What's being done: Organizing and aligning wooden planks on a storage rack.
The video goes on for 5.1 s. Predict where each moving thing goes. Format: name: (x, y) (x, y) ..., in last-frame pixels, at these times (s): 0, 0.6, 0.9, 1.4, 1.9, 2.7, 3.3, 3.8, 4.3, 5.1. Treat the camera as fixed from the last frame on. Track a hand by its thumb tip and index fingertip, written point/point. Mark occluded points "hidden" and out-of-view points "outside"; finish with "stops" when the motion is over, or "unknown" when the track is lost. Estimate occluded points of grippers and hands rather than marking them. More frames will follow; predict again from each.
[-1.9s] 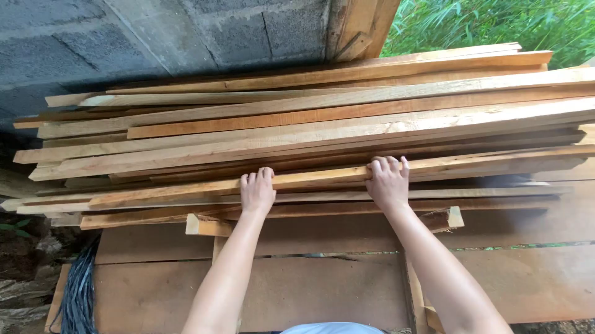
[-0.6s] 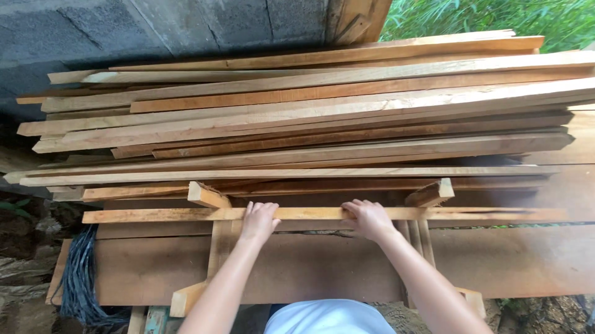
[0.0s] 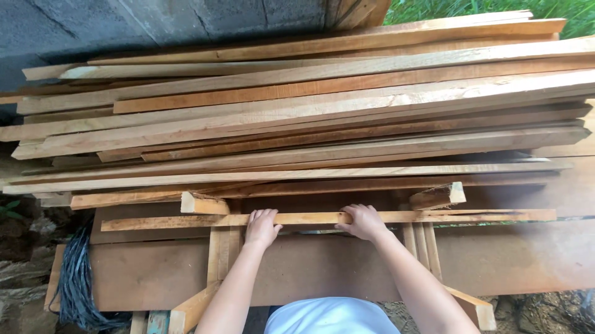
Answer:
orange-brown wooden plank with dark crack: (321, 218) (315, 266) (317, 276) (315, 278) (318, 274) (313, 270) (311, 271) (311, 277) (316, 280) (318, 282)
left hand: (280, 227)/(276, 212) (277, 270)/(267, 256) (275, 278)/(266, 264) (275, 280)/(264, 266) (276, 278)/(269, 264) (269, 276)/(264, 265) (278, 280)/(272, 265) (275, 283)/(256, 273) (287, 288)/(261, 278) (287, 290)/(265, 279)
right hand: (338, 226)/(342, 212) (327, 268)/(338, 256) (329, 277)/(338, 265) (325, 279)/(338, 268) (332, 277)/(339, 268) (330, 275)/(344, 269) (326, 278)/(339, 265) (326, 284)/(345, 273) (328, 289)/(354, 279) (329, 291)/(354, 281)

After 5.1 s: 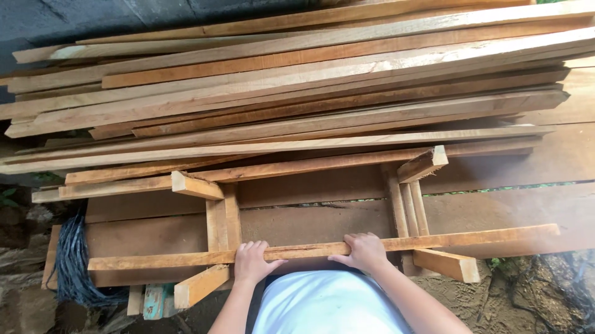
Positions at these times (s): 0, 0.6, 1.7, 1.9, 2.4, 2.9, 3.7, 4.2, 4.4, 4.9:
long tan-orange wooden plank: (309, 166) (309, 166) (306, 145) (310, 169) (316, 195) (317, 196) (320, 232) (317, 234) (320, 237) (318, 231)
left hand: (287, 261)/(265, 252) (273, 195)/(263, 182) (257, 164)/(252, 140) (256, 190)/(254, 169) (274, 211)/(273, 194) (277, 208)/(276, 195) (283, 236)/(278, 232) (296, 252)/(273, 227) (296, 256)/(277, 230) (299, 257)/(275, 221)
right hand: (328, 258)/(351, 249) (338, 181)/(343, 163) (350, 153)/(362, 132) (355, 178)/(373, 154) (341, 204)/(351, 186) (334, 202)/(344, 189) (328, 230)/(341, 231) (326, 234)/(341, 233) (327, 239)/(344, 237) (325, 236)/(331, 223)

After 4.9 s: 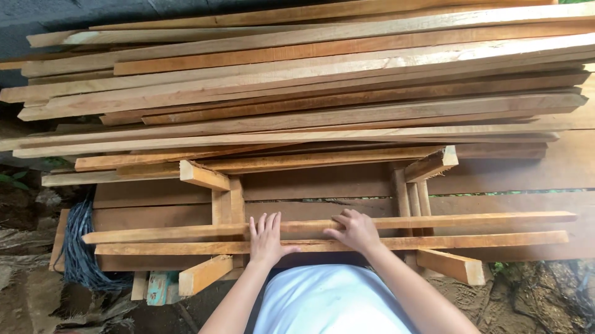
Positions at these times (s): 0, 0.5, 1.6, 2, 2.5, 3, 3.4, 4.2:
pale cream wooden plank: (296, 136) (296, 136) (296, 136) (296, 136) (301, 138) (301, 142) (317, 119) (324, 188)
left hand: (301, 251)/(279, 214) (297, 256)/(283, 225) (297, 244)/(282, 230) (296, 219)/(287, 213) (280, 152)/(275, 137) (279, 158)/(274, 141) (274, 139)/(269, 119) (303, 200)/(301, 185)
right hand: (328, 231)/(335, 219) (322, 259)/(329, 224) (318, 237)/(338, 231) (331, 207)/(339, 201) (348, 151)/(354, 131) (352, 154)/(354, 134) (366, 136)/(371, 110) (344, 199)/(347, 185)

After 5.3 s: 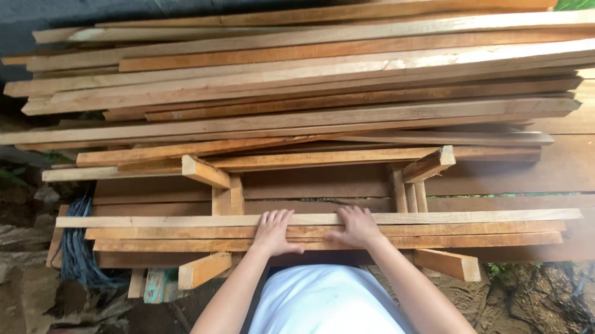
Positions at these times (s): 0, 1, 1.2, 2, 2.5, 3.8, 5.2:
left hand: (304, 252)/(292, 212) (299, 254)/(292, 213) (305, 253)/(296, 213) (306, 247)/(286, 218) (307, 247)/(288, 221) (296, 213)/(286, 198) (257, 175)/(258, 153)
right hand: (326, 236)/(335, 215) (335, 254)/(331, 216) (339, 252)/(335, 214) (324, 224)/(341, 219) (326, 227)/(343, 222) (331, 204)/(341, 194) (356, 169)/(359, 145)

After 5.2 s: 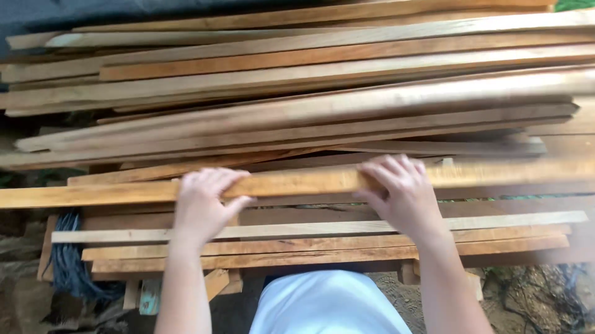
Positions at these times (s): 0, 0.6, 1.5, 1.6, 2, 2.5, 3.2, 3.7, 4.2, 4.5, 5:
pale cream wooden plank: (314, 228) (314, 228) (314, 228) (314, 228) (316, 235) (315, 234) (317, 235) (314, 214) (320, 225) (319, 203) (321, 204)
shorter golden-orange wooden plank: (311, 181) (332, 201) (329, 217) (329, 221) (329, 242) stops
left hand: (249, 201)/(249, 177) (277, 215)/(277, 198) (283, 226)/(278, 213) (287, 231)/(278, 213) (285, 248)/(277, 232) (287, 236)/(277, 213) (298, 245)/(282, 231) (288, 223)/(284, 210) (285, 235)/(281, 226) (286, 214)/(282, 202) (302, 273)/(293, 234)
right hand: (356, 194)/(359, 169) (347, 212)/(347, 194) (338, 219)/(342, 213) (339, 221)/(344, 214) (333, 240)/(338, 227) (331, 225)/(335, 209) (326, 240)/(339, 228) (334, 221)/(340, 208) (331, 236)/(340, 225) (333, 213)/(334, 199) (325, 266)/(328, 227)

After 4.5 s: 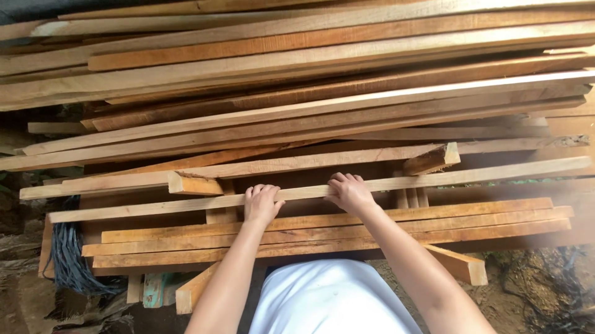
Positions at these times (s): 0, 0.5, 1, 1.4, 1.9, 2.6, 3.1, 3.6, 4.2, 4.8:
orange-brown wooden plank with dark crack: (325, 246) (325, 246) (328, 246) (327, 225) (326, 222) (325, 209) stops
long tan-orange wooden plank: (322, 234) (322, 234) (322, 234) (322, 234) (322, 234) (324, 248) stops
shorter golden-orange wooden plank: (324, 221) (324, 221) (324, 221) (324, 221) (324, 221) (327, 242) stops
left hand: (283, 203)/(279, 190) (300, 261)/(291, 222) (282, 249)/(294, 226) (279, 231)/(289, 215) (281, 236)/(283, 221) (294, 260)/(285, 227) (296, 237)/(287, 226) (295, 241)/(289, 227) (305, 251)/(287, 229) (302, 253)/(288, 226)
right hand: (331, 200)/(332, 186) (323, 254)/(326, 215) (351, 251)/(329, 222) (348, 234)/(340, 217) (339, 232)/(340, 219) (338, 256)/(338, 216) (333, 234)/(344, 223) (333, 237)/(339, 221) (325, 236)/(341, 226) (327, 237)/(336, 222)

